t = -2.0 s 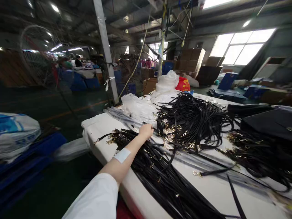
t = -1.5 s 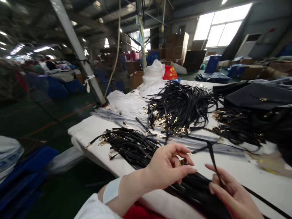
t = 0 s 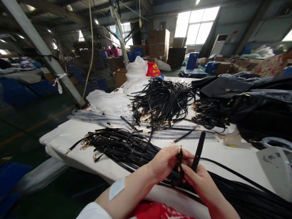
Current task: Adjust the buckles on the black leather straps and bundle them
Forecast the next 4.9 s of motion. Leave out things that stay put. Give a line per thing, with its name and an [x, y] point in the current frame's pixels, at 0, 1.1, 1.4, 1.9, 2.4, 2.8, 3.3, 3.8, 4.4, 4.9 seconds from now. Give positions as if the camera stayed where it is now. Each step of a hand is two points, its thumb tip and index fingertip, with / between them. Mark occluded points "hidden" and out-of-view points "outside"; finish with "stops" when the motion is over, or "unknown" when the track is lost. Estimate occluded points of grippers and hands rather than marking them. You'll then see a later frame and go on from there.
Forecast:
long black leather strap: [197, 157] [180, 156] [174, 156] [206, 164] [203, 159] [205, 163] [208, 162] [207, 160] [204, 163] [217, 161]
short black strap with gold buckle: [179, 164] [153, 162] [168, 160] [179, 159] [176, 159] [181, 161] [181, 160] [180, 160] [177, 159] hidden
left hand: [180, 148]/[188, 157] [160, 137]/[161, 153] [183, 157]/[174, 167] [177, 161]/[181, 168] [174, 161]/[179, 167] [185, 162]/[181, 170] [187, 166]/[185, 169] [183, 164]/[183, 169] [183, 160]/[179, 167] unknown
right hand: [180, 164]/[179, 172] [186, 153]/[190, 171] [186, 157]/[179, 154] [217, 157]/[199, 154] [211, 153]/[197, 155] [193, 159]/[190, 158] [204, 159]/[199, 156] [197, 157]/[193, 156] [193, 160]/[189, 157] [212, 160]/[201, 151]

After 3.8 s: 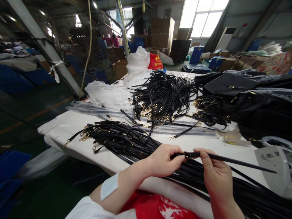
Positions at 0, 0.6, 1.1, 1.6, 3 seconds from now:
long black leather strap: [210, 156] [206, 159] [222, 159] [203, 155] [187, 157]
right hand: [200, 153]/[195, 152] [196, 156]/[191, 153] [217, 157]/[206, 148] [203, 153]/[200, 161] [195, 159]/[192, 169]

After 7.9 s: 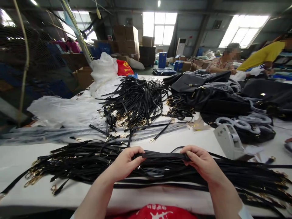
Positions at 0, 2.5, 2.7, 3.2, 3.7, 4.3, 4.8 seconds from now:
long black leather strap: [162, 156] [161, 157] [142, 149] hidden hidden hidden hidden
long black leather strap: [130, 137] [130, 137] [130, 137] [127, 140] [127, 134] [139, 151] [141, 155]
left hand: [146, 157]/[144, 162] [146, 152]/[148, 151] [97, 138]/[105, 142] [125, 140]/[125, 143] [123, 121]/[129, 118] [129, 123]/[136, 121] [128, 123]/[134, 122]
right hand: [185, 151]/[180, 154] [165, 165]/[167, 166] [170, 158]/[172, 161] [170, 160]/[170, 157] [166, 159]/[164, 154] [154, 177]/[150, 173] [151, 181]/[145, 175]

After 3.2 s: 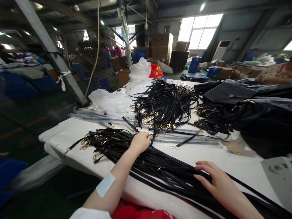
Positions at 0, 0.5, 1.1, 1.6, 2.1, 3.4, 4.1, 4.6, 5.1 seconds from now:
long black leather strap: [152, 137] [158, 132] [171, 152] [174, 157] [165, 142] [173, 145] [149, 144] [160, 154] [164, 155]
left hand: [151, 137]/[150, 140] [156, 120]/[162, 118] [167, 123]/[176, 122] [166, 122]/[173, 123] [122, 111]/[126, 112] [140, 117]/[142, 120] [137, 130]/[137, 129] [152, 137]/[151, 137] [144, 133]/[143, 132]
right hand: [196, 174]/[194, 171] [192, 171]/[190, 164] [182, 183]/[176, 178] [177, 186]/[171, 177] [223, 175]/[220, 183] unknown

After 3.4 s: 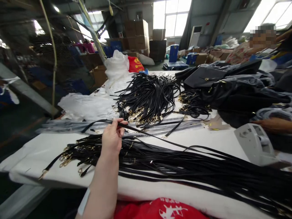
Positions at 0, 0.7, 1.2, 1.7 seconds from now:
long black leather strap: [157, 138] [136, 142] [149, 149] [152, 148]
left hand: [117, 118]/[122, 120] [120, 131]/[121, 130] [137, 135]/[137, 134] [128, 133]/[127, 132]

